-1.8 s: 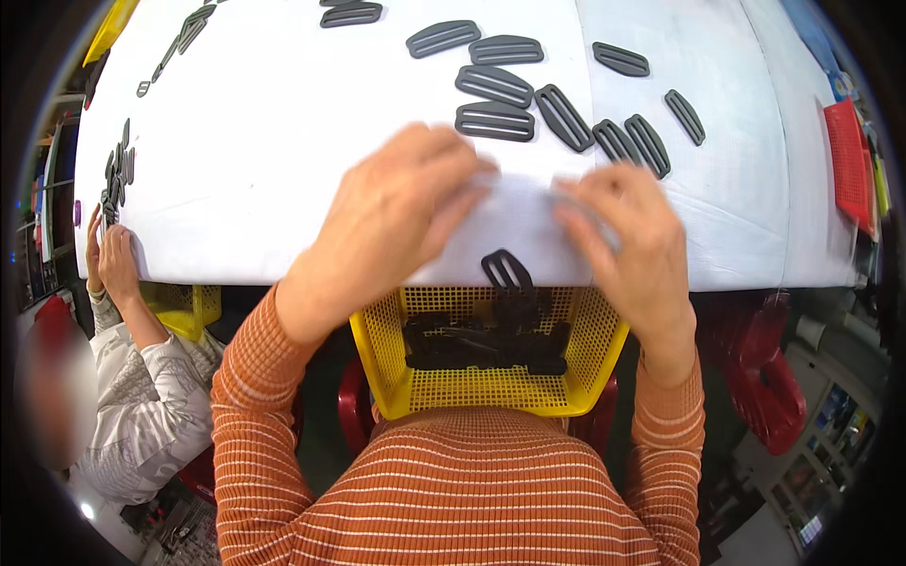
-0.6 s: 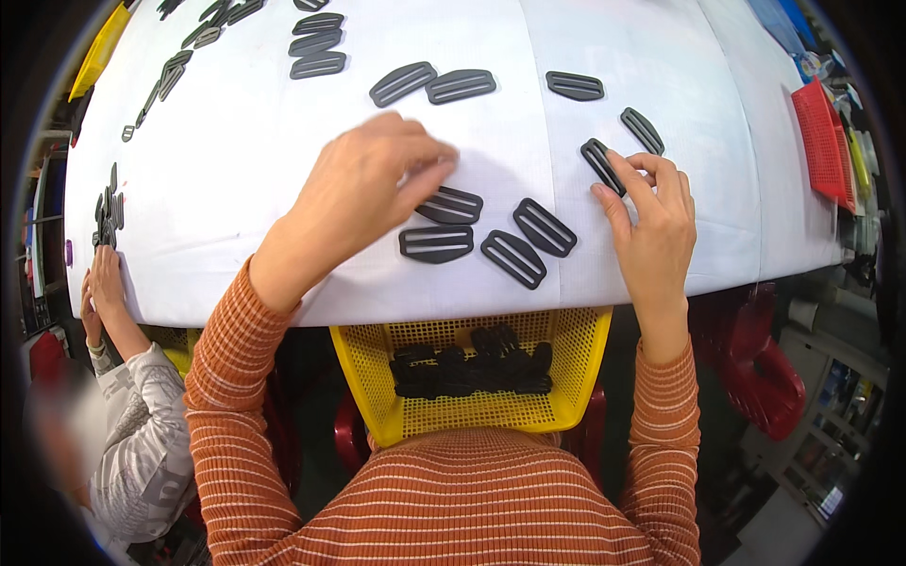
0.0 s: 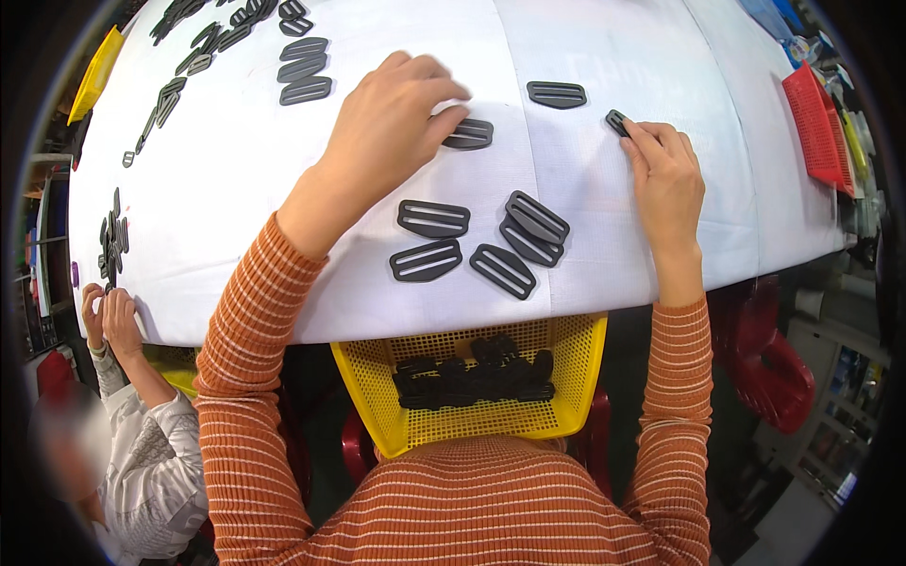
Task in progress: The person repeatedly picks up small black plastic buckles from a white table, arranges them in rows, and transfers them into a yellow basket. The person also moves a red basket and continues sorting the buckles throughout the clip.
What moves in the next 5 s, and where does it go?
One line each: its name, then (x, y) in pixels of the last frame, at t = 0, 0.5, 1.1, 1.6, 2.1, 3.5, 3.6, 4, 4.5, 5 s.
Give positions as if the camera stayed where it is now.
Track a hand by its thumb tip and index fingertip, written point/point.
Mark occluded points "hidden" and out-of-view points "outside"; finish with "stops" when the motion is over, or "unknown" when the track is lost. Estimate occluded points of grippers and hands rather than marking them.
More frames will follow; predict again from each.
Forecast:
black plastic buckle: (387, 110) (387, 110) (387, 110) (387, 110) (381, 144) hidden hidden hidden hidden hidden
black plastic buckle: (538, 216) (538, 216) (538, 191) (546, 192) (546, 192) hidden hidden hidden hidden hidden
black plastic buckle: (620, 125) (588, 172) (586, 168) (589, 166) (562, 159) hidden hidden hidden hidden hidden
black plastic buckle: (556, 95) (551, 122) (540, 121) (540, 121) (537, 122) hidden hidden hidden hidden hidden
black plastic buckle: (304, 91) (304, 91) (304, 91) (304, 91) (304, 91) (304, 91) (304, 91) (364, 152) (443, 209) (443, 209)
black plastic buckle: hidden hidden hidden hidden hidden (355, 76) (355, 76) (411, 116) (481, 180) (481, 180)
left hand: (458, 109)/(454, 100) (541, 108)/(538, 95) (367, 117)/(370, 103) (332, 109)/(338, 93) (418, 298)/(435, 125) outside outside (455, 49)/(438, 21) (216, 47)/(196, 29) (156, 149)/(155, 147)
right hand: (625, 140)/(631, 126) (609, 160)/(603, 145) (545, 223)/(547, 205) (635, 174)/(618, 160) (517, 280)/(546, 123) (524, 283)/(528, 241) (527, 285)/(530, 243) (521, 267)/(519, 227) (539, 260)/(531, 232) (539, 267)/(535, 241)

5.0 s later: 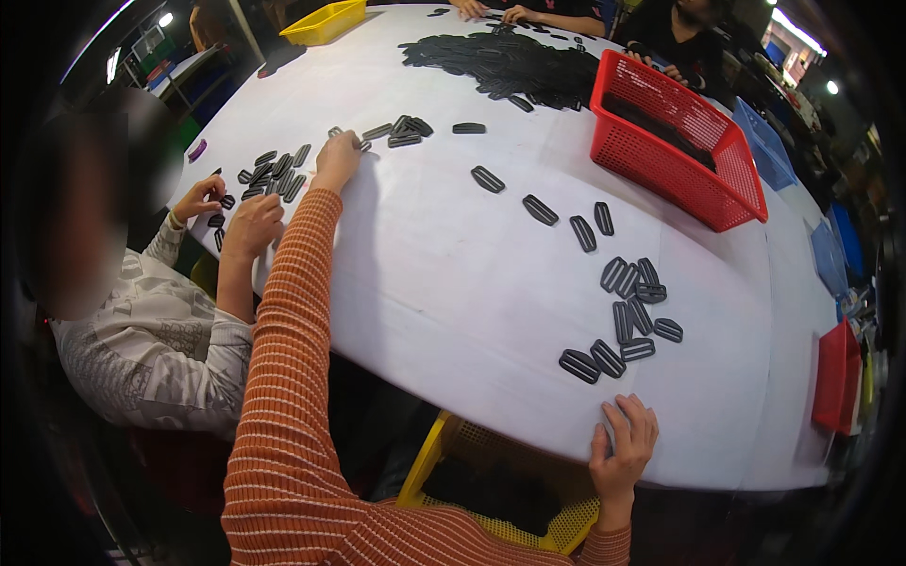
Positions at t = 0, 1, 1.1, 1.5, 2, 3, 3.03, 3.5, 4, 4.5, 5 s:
small black plastic buckle: (335, 134) (748, 309) (747, 299) (750, 277) hidden hidden hidden hidden hidden hidden hidden
black plastic buckle: (579, 365) (579, 365) (579, 365) (579, 365) (579, 365) (579, 365) (579, 365) (558, 383) (552, 401) stops
black plastic buckle: (607, 358) (607, 358) (607, 358) (607, 358) (607, 358) (607, 358) (607, 358) (588, 387) (594, 405) stops
black plastic buckle: hidden (609, 271) (609, 271) (609, 271) (609, 271) (609, 271) (609, 271) (609, 271) (609, 271) (601, 309) (594, 301)
black plastic buckle: hidden (624, 277) (624, 277) (624, 277) (624, 277) (624, 277) (624, 277) (624, 277) (624, 277) (616, 312) (610, 304)
black plastic buckle: hidden hidden hidden hidden hidden (647, 274) (647, 274) (647, 274) (646, 268) (642, 293) (636, 319)
black plastic buckle: hidden hidden hidden hidden hidden (617, 319) (617, 319) (617, 319) (617, 319) (591, 355) (581, 356)
black plastic buckle: hidden hidden hidden hidden hidden (647, 290) (647, 290) (647, 290) (638, 315) (629, 340) (631, 346)
black plastic buckle: hidden hidden hidden hidden hidden (633, 346) (633, 346) (633, 346) (631, 346) (636, 373) (640, 369)
left hand: (355, 150)/(354, 147) (570, 228)/(581, 222) (567, 226)/(577, 218) (570, 238)/(580, 233) (571, 241)/(580, 235) (565, 272)/(579, 264) (562, 285)/(576, 276) (534, 375)/(549, 361) (577, 215)/(582, 184) (587, 331)/(608, 303) (520, 377)/(543, 358)
right hand: (600, 428)/(607, 410) (752, 305)/(748, 301) (751, 293)/(747, 290) (750, 270)/(747, 268) (752, 214)/(746, 217) (687, 401)/(683, 391) (680, 401)/(677, 390) (593, 392)/(600, 376) (630, 289)/(645, 260) (617, 358)/(626, 322) (598, 424)/(609, 412)

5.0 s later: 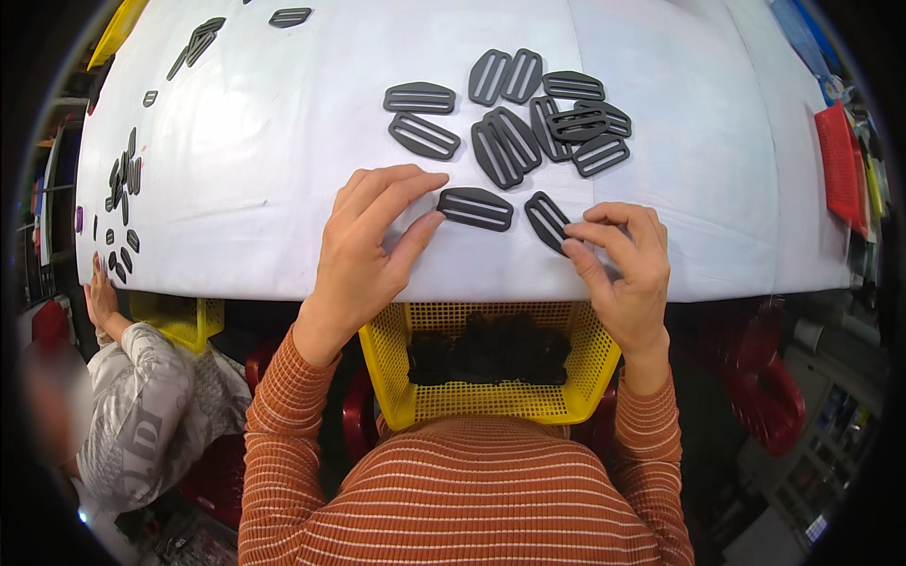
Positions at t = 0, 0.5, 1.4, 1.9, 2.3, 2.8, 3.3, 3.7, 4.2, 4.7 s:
black plastic buckle: (425, 136) (425, 136) (415, 168) (394, 181) (394, 181) (394, 181) (394, 181) hidden hidden hidden
black plastic buckle: (490, 76) (490, 76) (490, 76) (485, 72) (468, 67) (448, 65) (445, 65) (427, 68) stops
black plastic buckle: (573, 86) (573, 86) (573, 86) (573, 86) (573, 86) (573, 86) (573, 86) (573, 86) (580, 82) (575, 67)
black plastic buckle: (497, 154) (469, 181) (452, 178) stops
black plastic buckle: (515, 139) (515, 139) (515, 139) (515, 139) (515, 139) (482, 138) (505, 165) stops
black plastic buckle: (578, 123) (578, 123) (578, 123) (587, 111) (591, 109) (596, 107) (596, 107) (654, 150) (665, 163) (665, 163)
black plastic buckle: (600, 154) (600, 154) (600, 154) (600, 154) (600, 154) (600, 154) (600, 154) (600, 154) (579, 179) (595, 194)
left hand: (423, 216)/(439, 177) (401, 203)/(408, 177) (433, 177)/(453, 142) (484, 90)/(480, 59) (452, 82)/(461, 61) (428, 75)/(436, 61) (435, 72)/(447, 56) (513, 130)/(545, 116) (564, 123)/(582, 98) (551, 99)/(559, 86)
right hand: (565, 244)/(575, 223) (479, 178)/(482, 159) (553, 179)/(552, 151) (593, 116)/(594, 96) (540, 95)/(534, 79) (486, 175)/(498, 146) (536, 153)/(538, 133) (651, 170)/(653, 142) (591, 207)/(594, 184) (621, 171)/(615, 146)

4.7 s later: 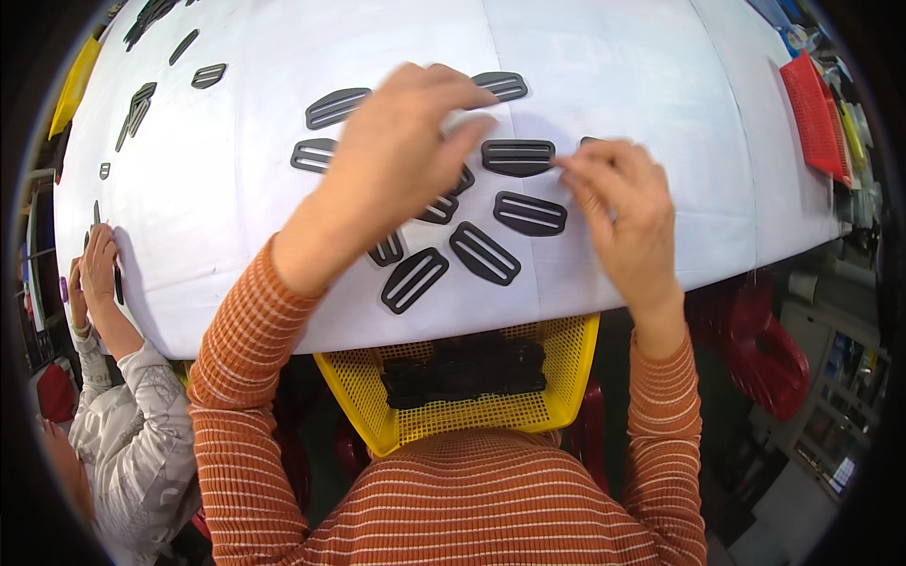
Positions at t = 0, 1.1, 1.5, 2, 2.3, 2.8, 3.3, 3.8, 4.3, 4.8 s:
black plastic buckle: (415, 280) (413, 287) (415, 307) (419, 326) stops
black plastic buckle: (484, 253) hidden hidden (495, 288) (493, 299) stops
black plastic buckle: (319, 156) (319, 156) (319, 156) (319, 156) (319, 156) (319, 156) (319, 156) (319, 156) (319, 156) (344, 174)
black plastic buckle: hidden (318, 250) (349, 297) (338, 321) stops
black plastic buckle: (427, 95) (427, 95) (427, 95) (427, 95) (427, 95) (427, 95) (427, 95) (430, 81) (426, 164) (426, 164)
black plastic buckle: (495, 88) (495, 88) (495, 88) (495, 88) (495, 88) (495, 88) (495, 88) (504, 77) (515, 125) (515, 125)
black plastic buckle: (385, 245) (385, 245) (385, 245) (400, 239) (408, 233) (369, 287) stops
black plastic buckle: (435, 207) (435, 207) (435, 207) (435, 207) (435, 207) (441, 205) (436, 235) (406, 245) stops
black plastic buckle: hidden (463, 160) (463, 160) (463, 160) (463, 160) (463, 160) (458, 160) (469, 211) stops
black plastic buckle: (518, 157) (518, 157) (518, 157) (518, 157) (518, 157) (522, 161) (535, 177) (547, 192) stops
black plastic buckle: (529, 214) (529, 214) (529, 214) (529, 214) (539, 211) (537, 264) stops
left hand: (475, 122)/(484, 104) (313, 268)/(304, 232) (330, 279)/(334, 257) (388, 251)/(404, 212) (397, 249)/(417, 210) (407, 241)/(412, 217) (427, 229)/(430, 207) (439, 99)/(409, 82) (313, 143)/(317, 114) (329, 186)/(329, 165)
right hand: (566, 183)/(555, 159) (446, 270)/(427, 238) (447, 290)/(441, 278) (522, 290)/(522, 265) (556, 232)/(554, 207) (547, 173)/(541, 149) (476, 170)/(486, 145) (523, 82)/(515, 63) (609, 166)/(604, 142) (463, 115)/(448, 95)

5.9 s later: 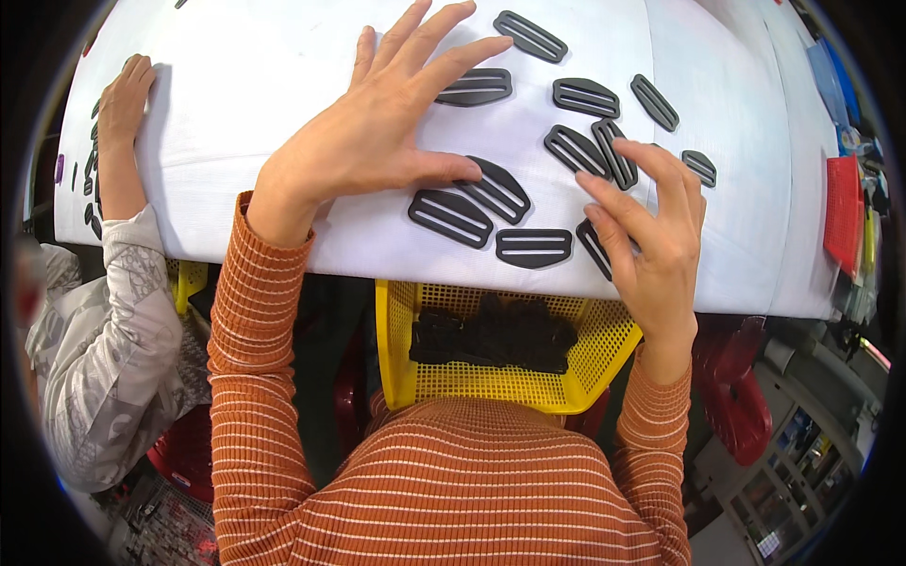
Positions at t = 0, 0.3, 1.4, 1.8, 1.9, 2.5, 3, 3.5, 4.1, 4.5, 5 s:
black plastic buckle: (473, 86) (473, 86) (470, 86) (472, 115) (479, 102) stops
black plastic buckle: (531, 37) (531, 37) (531, 37) (531, 37) (531, 37) hidden hidden hidden (531, 31) (503, 53) (505, 58)
black plastic buckle: (586, 98) (586, 98) (586, 98) (586, 98) (586, 98) (589, 122) (588, 121) (576, 106) (572, 92) (572, 73) (561, 93)
black plastic buckle: (494, 190) (493, 190) (490, 180) (490, 180) (495, 187) (505, 170) stops
black plastic buckle: (578, 153) (575, 157) (571, 153) (560, 185) (573, 161) stops
black plastic buckle: (614, 153) (613, 148) (613, 148) (613, 148) (623, 151) (612, 174) (599, 168) (599, 168) (618, 166) (613, 168) (606, 172)
left hand: (477, 183)/(500, 43) (469, 165)/(487, 47) (455, 95)/(466, 66) (466, 132)/(468, 107) (477, 178)/(481, 148) (570, 120)/(595, 94) (559, 120)/(598, 96) (559, 103)/(588, 80) (503, 35)/(526, 5) (491, 36)/(493, 25) (508, 37)/(533, 25)
right hand: (592, 212)/(589, 181) (568, 253)/(568, 226) (578, 173)/(586, 149) (594, 187)/(598, 171) (611, 176)/(620, 159) (623, 172)/(623, 138) (615, 179)/(606, 139) (610, 150)/(592, 113) (631, 190)/(637, 171) (579, 100)/(589, 91) (661, 110)/(660, 94)

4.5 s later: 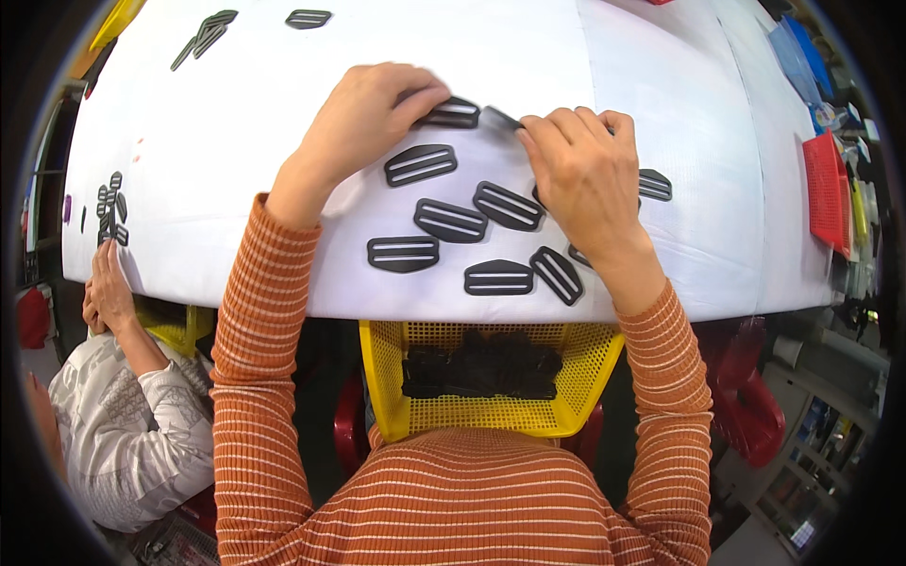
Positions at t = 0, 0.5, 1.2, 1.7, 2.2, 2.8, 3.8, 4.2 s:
black plastic buckle: (498, 277) (498, 277) (498, 277) (498, 277) (498, 277) (498, 277) (484, 291) (483, 292)
black plastic buckle: (504, 122) (490, 145) stops
black plastic buckle: (562, 200) (556, 204) (553, 203) (561, 183) stops
black plastic buckle: (611, 191) (611, 191) (611, 191) (610, 189) (582, 210) (628, 211) stops
black plastic buckle: (582, 256) (582, 256) (582, 256) (582, 256) (582, 256) (613, 241) stops
left hand: (434, 99)/(437, 87) (438, 104)/(457, 88) (532, 214)/(552, 188) (544, 191)/(565, 161) (450, 277)/(478, 254) (447, 293)/(469, 263) (384, 283)/(395, 251) (370, 288)/(390, 261)
right hand: (514, 146)/(524, 134) (601, 136)/(599, 120) (653, 200)/(654, 174) (626, 205)/(632, 183) (606, 226)/(607, 206) (621, 254)/(625, 233) (521, 310)/(515, 275) (580, 298)/(590, 268)

